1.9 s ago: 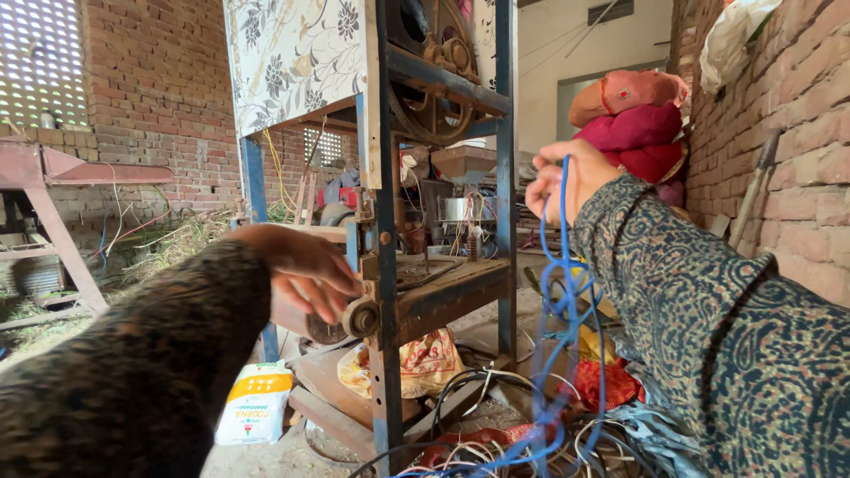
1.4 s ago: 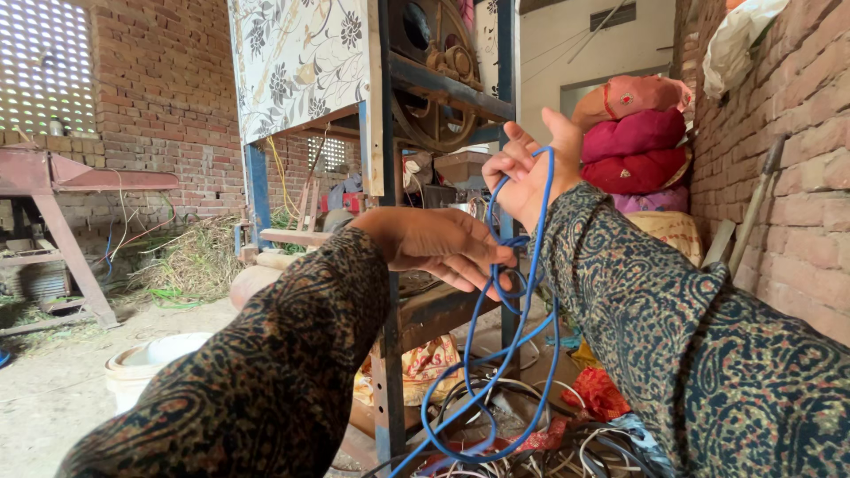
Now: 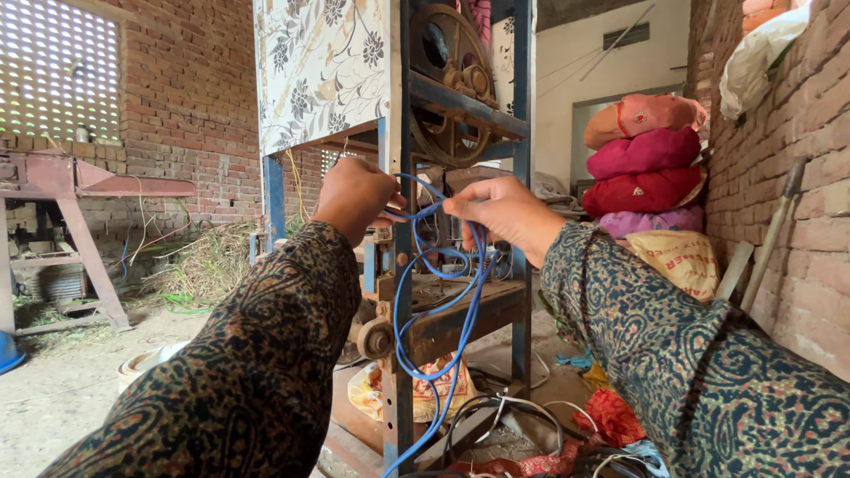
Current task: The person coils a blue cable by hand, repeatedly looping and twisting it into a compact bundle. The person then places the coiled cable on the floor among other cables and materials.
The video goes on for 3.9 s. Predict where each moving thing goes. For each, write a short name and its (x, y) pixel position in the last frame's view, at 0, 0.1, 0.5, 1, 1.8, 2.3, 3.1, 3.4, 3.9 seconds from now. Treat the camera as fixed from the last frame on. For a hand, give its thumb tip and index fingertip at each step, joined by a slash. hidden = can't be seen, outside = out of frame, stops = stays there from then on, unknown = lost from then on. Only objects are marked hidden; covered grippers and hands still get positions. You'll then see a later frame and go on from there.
blue cable: (436, 266) (431, 280) (424, 278) (472, 278) (464, 279) (524, 247) (451, 271) (434, 261) (445, 275)
left hand: (391, 183)/(398, 192) (390, 175)/(397, 187) (361, 164)/(366, 173) (434, 200)/(425, 204) (413, 259)/(407, 261) (247, 464)/(245, 462) (446, 236)/(456, 265) (452, 215)/(445, 221) (445, 224)/(418, 241)
right hand: (449, 206)/(452, 215) (437, 217)/(441, 221) (433, 224)/(439, 229) (478, 201)/(483, 222) (490, 165)/(493, 189) (562, 115)/(558, 140) (499, 165)/(497, 183) (478, 191)/(478, 201) (498, 200)/(501, 196)

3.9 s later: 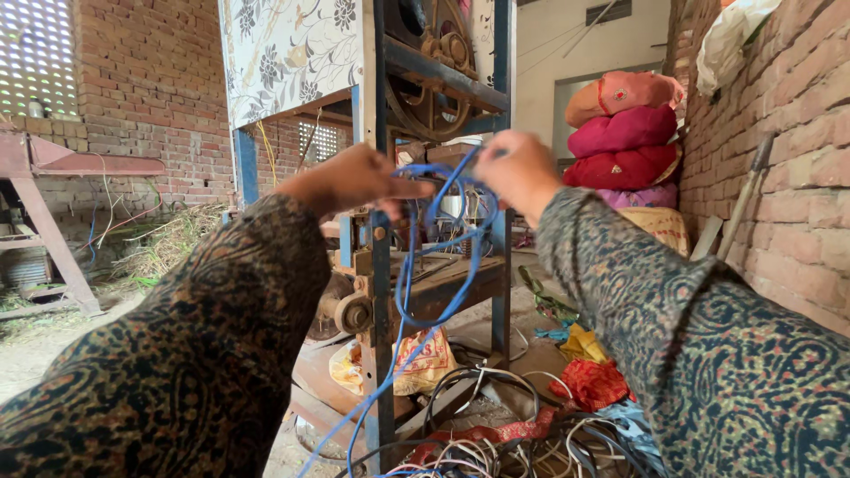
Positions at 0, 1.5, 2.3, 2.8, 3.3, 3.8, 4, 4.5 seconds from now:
blue cable: (425, 247) (385, 301) (462, 267) (390, 262) (336, 306) (317, 323) (321, 300) (493, 260)
left hand: (424, 193)/(398, 212) (410, 149)/(407, 154) (421, 259)/(429, 272) (350, 110)/(366, 115) (323, 91)/(334, 86) (270, 98)/(275, 89) (259, 99)/(268, 89) (329, 290)/(309, 302)
right hand: (479, 170)/(482, 166) (415, 204)/(394, 223) (492, 112)/(476, 121) (473, 134)/(447, 165) (406, 248)/(379, 250) (327, 303)/(317, 301) (346, 256)/(337, 267) (519, 148)/(499, 151)

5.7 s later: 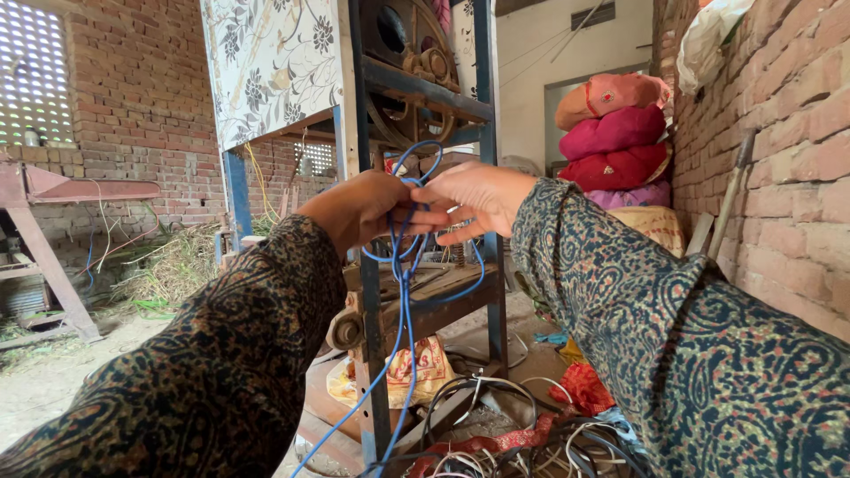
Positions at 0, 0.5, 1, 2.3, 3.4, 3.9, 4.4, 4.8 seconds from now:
blue cable: (404, 259) (395, 272) (419, 242) (439, 282) (424, 276) (451, 261) (396, 254) (361, 243)
left hand: (419, 185)/(429, 196) (441, 210)/(426, 233) (383, 170)/(388, 186) (445, 209)/(445, 221) (315, 253)/(334, 257) (432, 228)/(433, 248) (353, 227)/(365, 239) (294, 187)/(307, 181)
right hand: (418, 192)/(422, 200) (430, 225)/(427, 230) (451, 196)/(449, 200) (449, 155)/(450, 177) (502, 144)/(491, 157) (478, 125)/(470, 145) (538, 128)/(528, 143) (441, 203)/(448, 215)

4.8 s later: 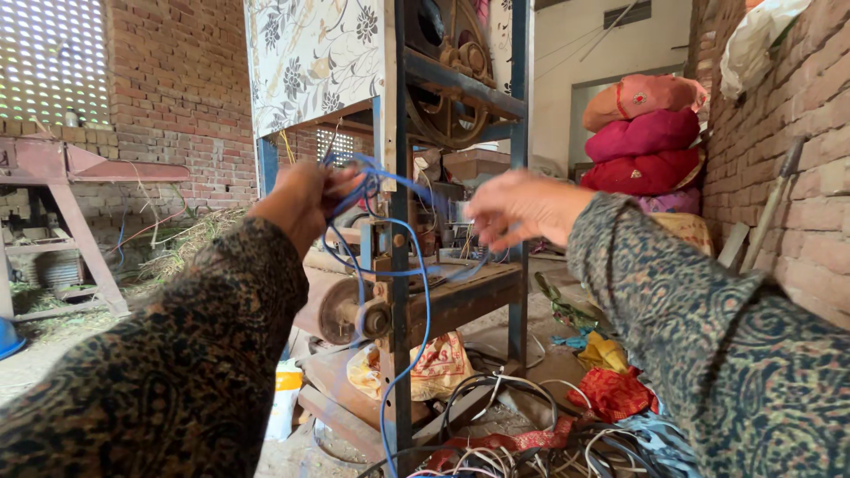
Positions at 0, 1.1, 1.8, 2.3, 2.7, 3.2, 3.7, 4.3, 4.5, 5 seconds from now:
blue cable: (385, 232) (418, 240) (469, 283) (478, 266) (475, 270) (397, 306) (390, 314) (453, 239) (453, 220) (447, 236)
left hand: (323, 173)/(336, 168) (301, 225)/(312, 224) (342, 374)/(344, 411) (362, 471)/(353, 477) (462, 302)/(469, 311) (424, 203)/(411, 213) (396, 169)/(387, 164) (370, 149)/(346, 162) (412, 246)/(400, 265) (426, 229)/(419, 251)
right hand: (472, 196)/(477, 209) (502, 154)/(505, 158) (505, 149)/(509, 160) (503, 145)/(505, 149) (488, 125)/(479, 131) (498, 173)/(507, 178) (409, 197)/(410, 218) (497, 150)/(495, 170) (515, 132)/(508, 150) (533, 114)/(526, 126)

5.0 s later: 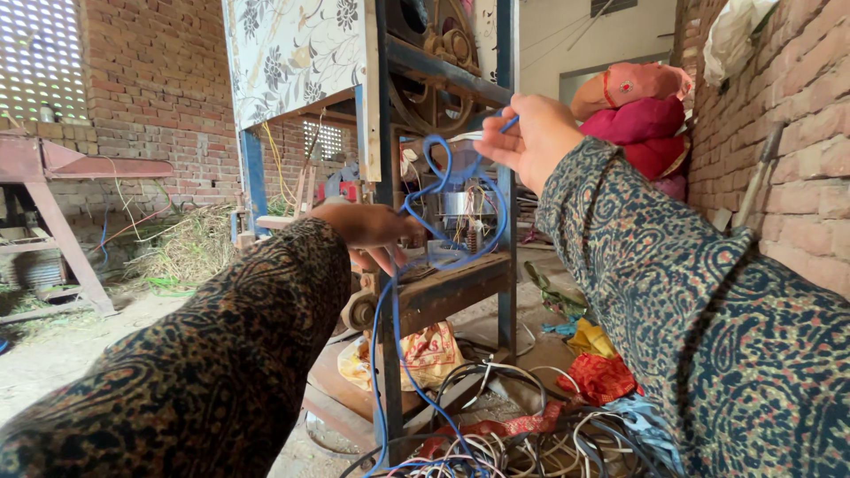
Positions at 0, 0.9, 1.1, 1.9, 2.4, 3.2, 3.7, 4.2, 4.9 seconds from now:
blue cable: (438, 226) (469, 253) (483, 282) (447, 278) (523, 295) (404, 286) (406, 252) (383, 274) (434, 275)
left hand: (416, 219)/(410, 242) (314, 337)/(324, 335) (342, 363)/(342, 345) (460, 271)/(471, 260) (439, 264)/(443, 243) (416, 205)/(414, 220) (373, 175)/(380, 183) (390, 204)/(394, 215) (437, 248)/(444, 260)
right hand: (522, 101)/(515, 114) (614, 125)/(608, 123) (570, 112)/(567, 113) (526, 115)/(521, 115) (553, 124)/(545, 124) (457, 184)/(460, 192) (425, 185)/(432, 205) (446, 160)/(451, 167) (518, 115)/(525, 119)

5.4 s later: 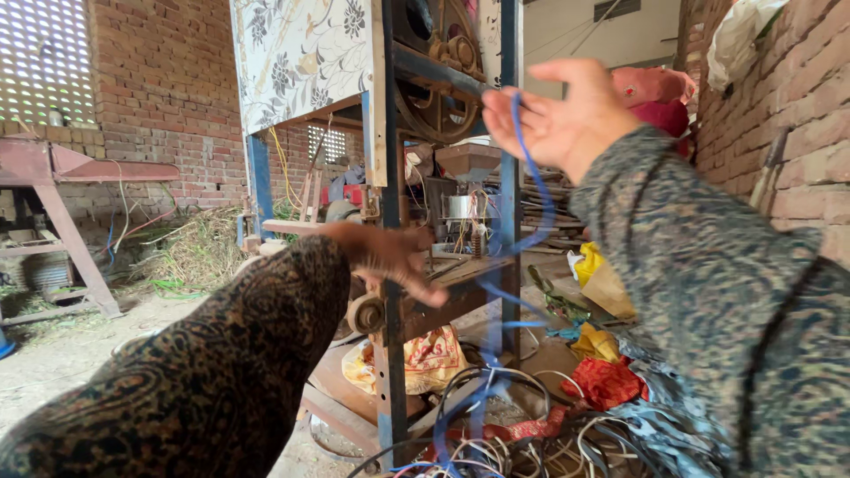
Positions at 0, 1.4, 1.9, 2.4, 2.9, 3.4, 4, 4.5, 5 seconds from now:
blue cable: (502, 279) (438, 241) (428, 221) (427, 220) (445, 276) (477, 234) (477, 230) (443, 248) (393, 266)
left hand: (441, 303)/(432, 246) (392, 185)/(399, 199) (367, 84)/(384, 103) (338, 116)/(342, 110) (411, 303)/(434, 298) (429, 341)/(444, 337) (365, 326)/(348, 358) (334, 230)/(346, 259) (375, 156)/(380, 155)
right hand: (535, 70)/(506, 91) (516, 164)/(558, 157) (406, 206)/(413, 198) (425, 238)/(433, 260) (477, 146)/(479, 154) (608, 81)/(600, 93) (657, 85)/(645, 80) (547, 139)/(537, 177) (426, 214)/(418, 230)

